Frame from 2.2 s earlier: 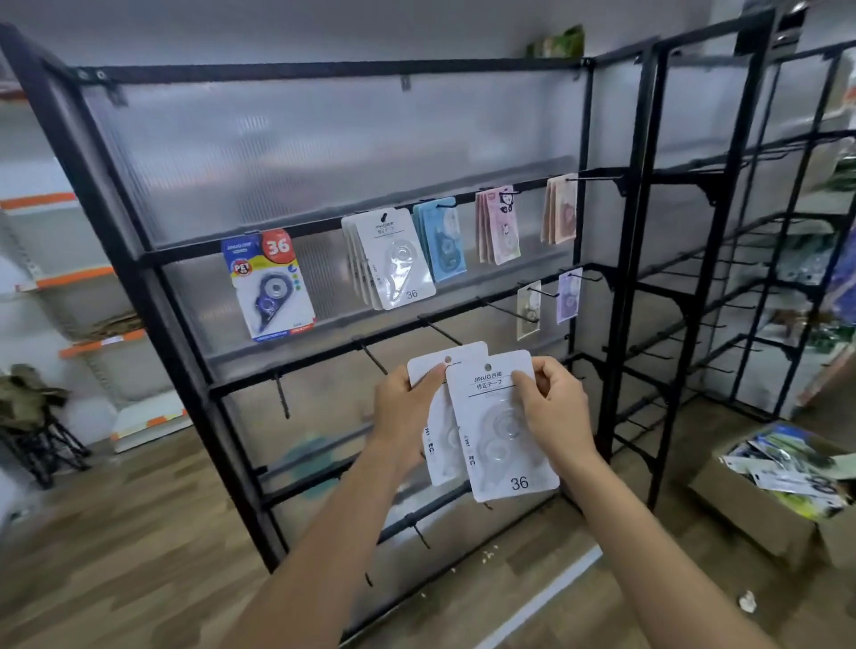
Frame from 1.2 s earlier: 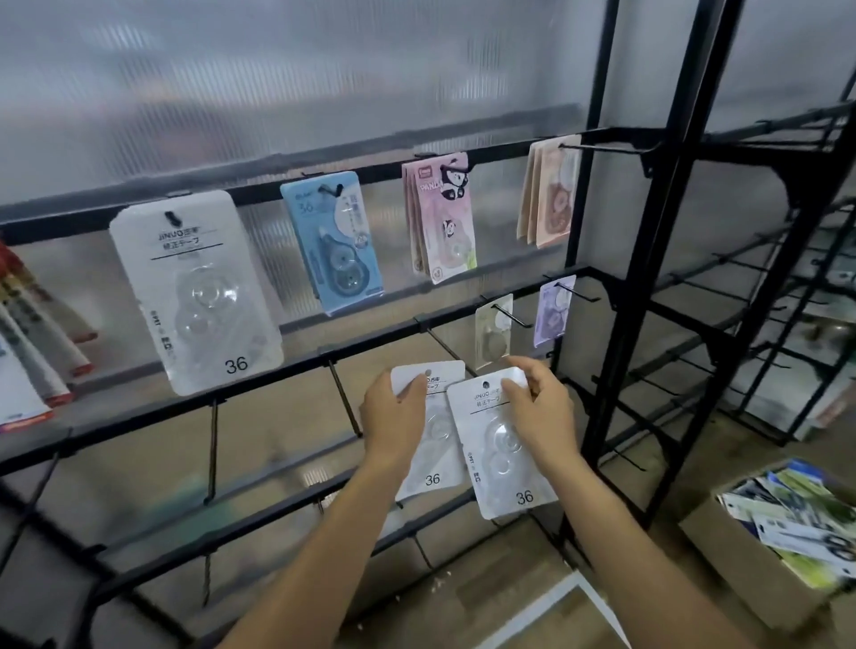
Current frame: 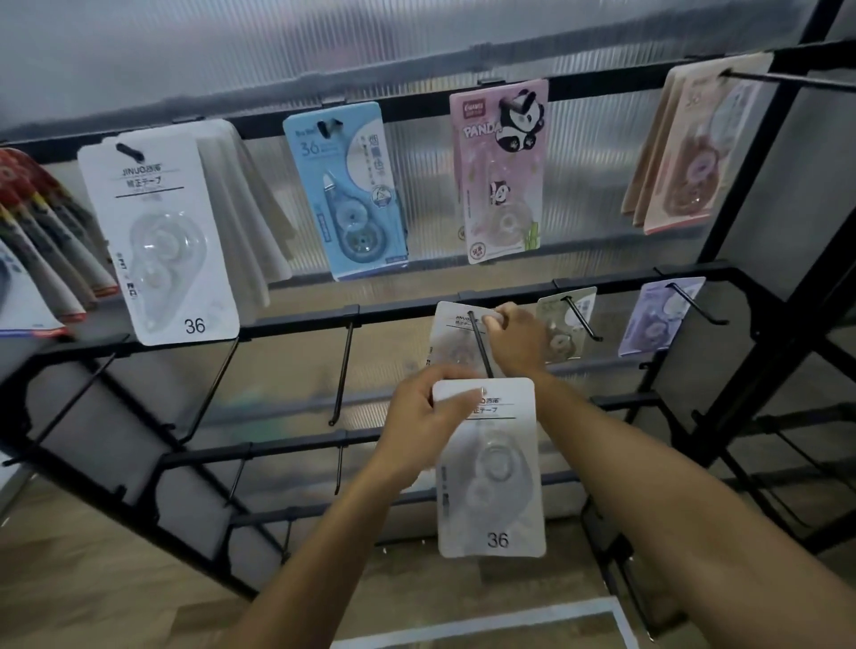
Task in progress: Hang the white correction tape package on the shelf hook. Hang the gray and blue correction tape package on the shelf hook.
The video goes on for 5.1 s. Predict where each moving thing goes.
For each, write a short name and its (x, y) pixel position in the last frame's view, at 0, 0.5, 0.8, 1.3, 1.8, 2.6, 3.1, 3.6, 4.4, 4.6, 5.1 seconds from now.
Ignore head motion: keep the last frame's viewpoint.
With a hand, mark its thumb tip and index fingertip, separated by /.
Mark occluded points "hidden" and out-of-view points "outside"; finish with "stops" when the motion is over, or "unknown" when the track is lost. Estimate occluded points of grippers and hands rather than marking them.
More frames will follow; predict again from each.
white correction tape package: (488, 466) (500, 461) (486, 425) (475, 344) stops
left hand: (479, 390)/(483, 377) (492, 399)/(491, 400) (481, 373)/(476, 373) (461, 312)/(443, 319) (438, 402)/(424, 400) outside unknown
right hand: (489, 315)/(490, 319) (488, 312)/(488, 316) (496, 319)/(494, 311) (512, 369)/(504, 362) (455, 429)/(448, 436) outside unknown

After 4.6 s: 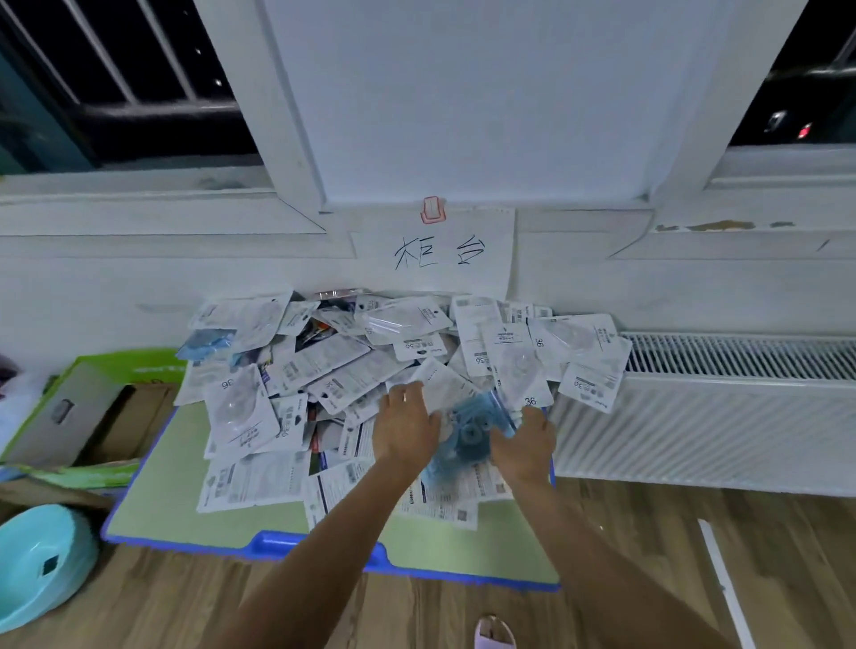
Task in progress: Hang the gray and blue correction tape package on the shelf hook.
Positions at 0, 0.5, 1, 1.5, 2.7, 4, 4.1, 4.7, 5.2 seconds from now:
blue correction tape package: (468, 435) (435, 442) (468, 425) (530, 435) hidden hidden hidden hidden hidden
gray correction tape package: (443, 385) (466, 373) (455, 393) (468, 369) hidden hidden hidden hidden hidden
left hand: (434, 406)/(416, 379) (449, 402)/(462, 383) (456, 383)/(459, 373) (454, 376)/(464, 361) unknown
right hand: (495, 432)/(523, 410) (442, 456)/(451, 396) (460, 448)/(496, 415) (526, 418)/(563, 438) unknown

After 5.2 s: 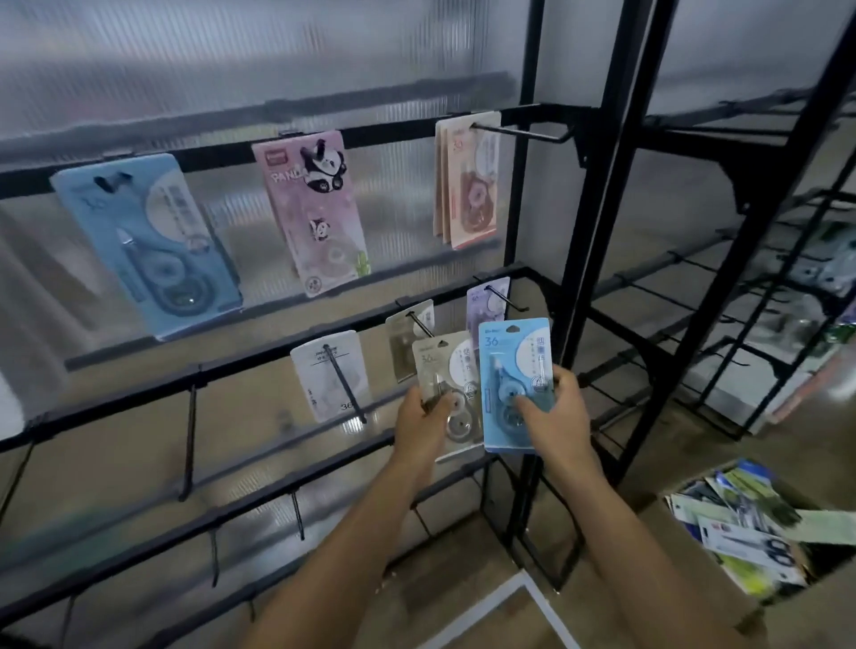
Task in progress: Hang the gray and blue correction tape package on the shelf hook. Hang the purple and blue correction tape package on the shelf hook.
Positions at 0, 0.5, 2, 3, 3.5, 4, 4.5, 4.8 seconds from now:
blue correction tape package: (516, 384) (485, 336) (136, 258) (148, 247) (156, 246) hidden hidden hidden
gray correction tape package: (449, 395) (429, 353) (410, 340) (410, 340) (410, 340) hidden hidden hidden
left hand: (451, 391)/(446, 381) (435, 370)/(436, 368) (283, 377)/(298, 374) (165, 299)/(136, 296) (180, 405)/(163, 395) outside unknown
right hand: (516, 395)/(538, 370) (484, 350)/(496, 320) (149, 277)/(159, 223) (164, 270)/(206, 219) (170, 392)/(162, 377) outside unknown

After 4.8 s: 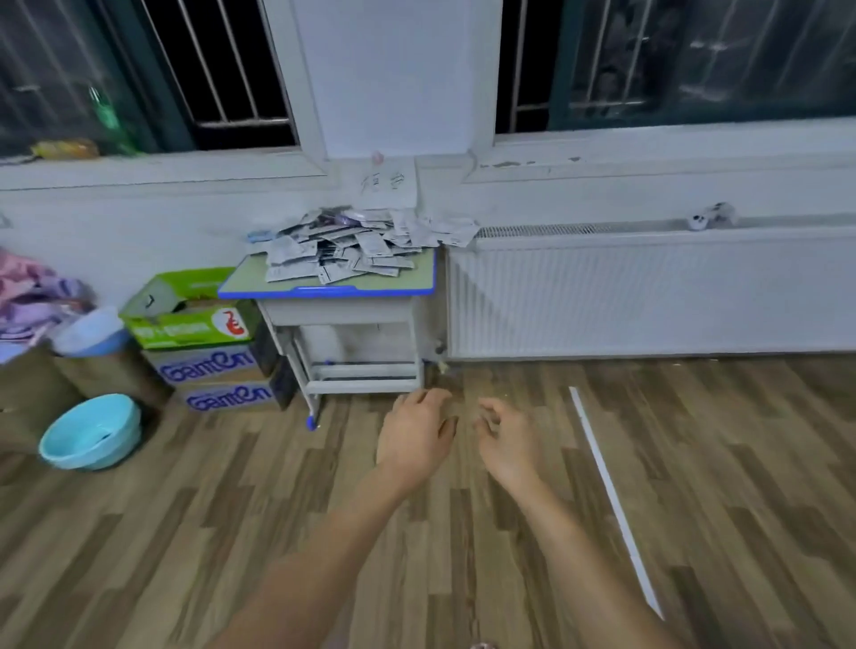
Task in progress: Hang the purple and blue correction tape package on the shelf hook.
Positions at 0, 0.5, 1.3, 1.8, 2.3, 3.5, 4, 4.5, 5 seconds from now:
purple correction tape package: hidden (372, 243) (372, 243) (375, 243) (371, 221) (544, 343) (799, 626) hidden hidden
teal panda correction tape package: hidden (382, 230) (386, 233) (387, 243) (391, 234) (536, 348) outside hidden hidden
left hand: (450, 414)/(448, 395) (381, 293)/(374, 285) (361, 253)/(366, 238) (361, 255)/(376, 238) (370, 224)/(373, 218) (552, 311)/(540, 332) (808, 555)/(783, 579) unknown
right hand: (476, 415)/(474, 399) (400, 299)/(399, 293) (398, 259)/(404, 256) (400, 261)/(412, 261) (412, 257)/(412, 247) (559, 399)/(532, 415) outside unknown

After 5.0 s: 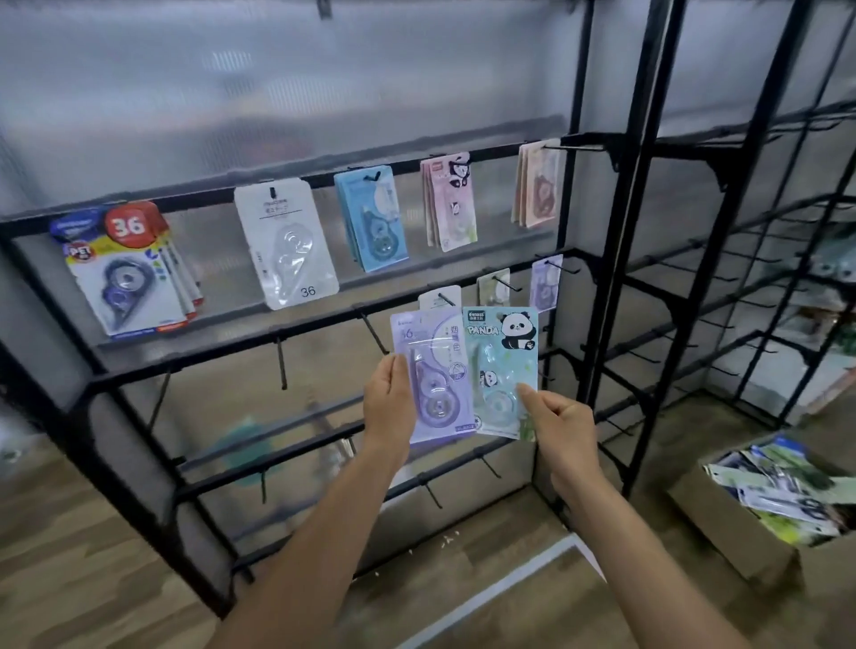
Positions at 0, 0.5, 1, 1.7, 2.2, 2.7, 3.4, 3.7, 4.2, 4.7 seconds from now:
purple correction tape package: (433, 373) (504, 333) (553, 316) (577, 304) (550, 285) stops
teal panda correction tape package: (502, 372) (558, 331) (599, 319) (620, 285) (595, 292) (570, 310) (498, 339) (476, 345) (421, 381) (400, 391)
left hand: (402, 359)/(422, 371) (484, 319)/(494, 316) (536, 298)/(548, 302) (563, 285)/(572, 296) (539, 275)/(554, 283) (535, 296)/(544, 301) (494, 331)/(496, 336) (469, 340)/(470, 343) (406, 372)/(410, 379) (385, 379)/(389, 392)
right hand: (518, 385)/(518, 418) (569, 342)/(578, 373) (609, 326)/(603, 344) (632, 290)/(628, 306) (609, 294)/(614, 311) (584, 306)/(586, 326) (509, 344)/(516, 362) (489, 350)/(497, 368) (429, 358)/(434, 367) (409, 358)/(408, 364)

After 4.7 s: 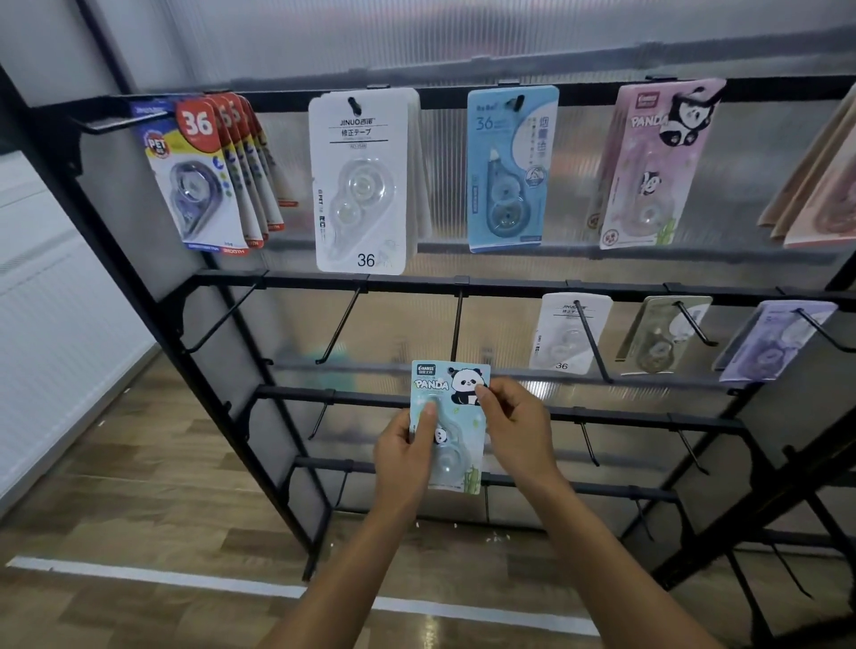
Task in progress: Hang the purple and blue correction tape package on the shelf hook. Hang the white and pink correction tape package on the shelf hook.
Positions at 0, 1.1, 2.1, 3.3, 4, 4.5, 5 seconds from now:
teal panda correction tape package: (448, 426) (462, 322) hidden hidden hidden hidden hidden
left hand: (432, 405)/(440, 415) (448, 318)/(445, 333) outside outside outside outside outside
right hand: (479, 387)/(472, 396) (488, 306)/(494, 309) outside outside outside outside outside

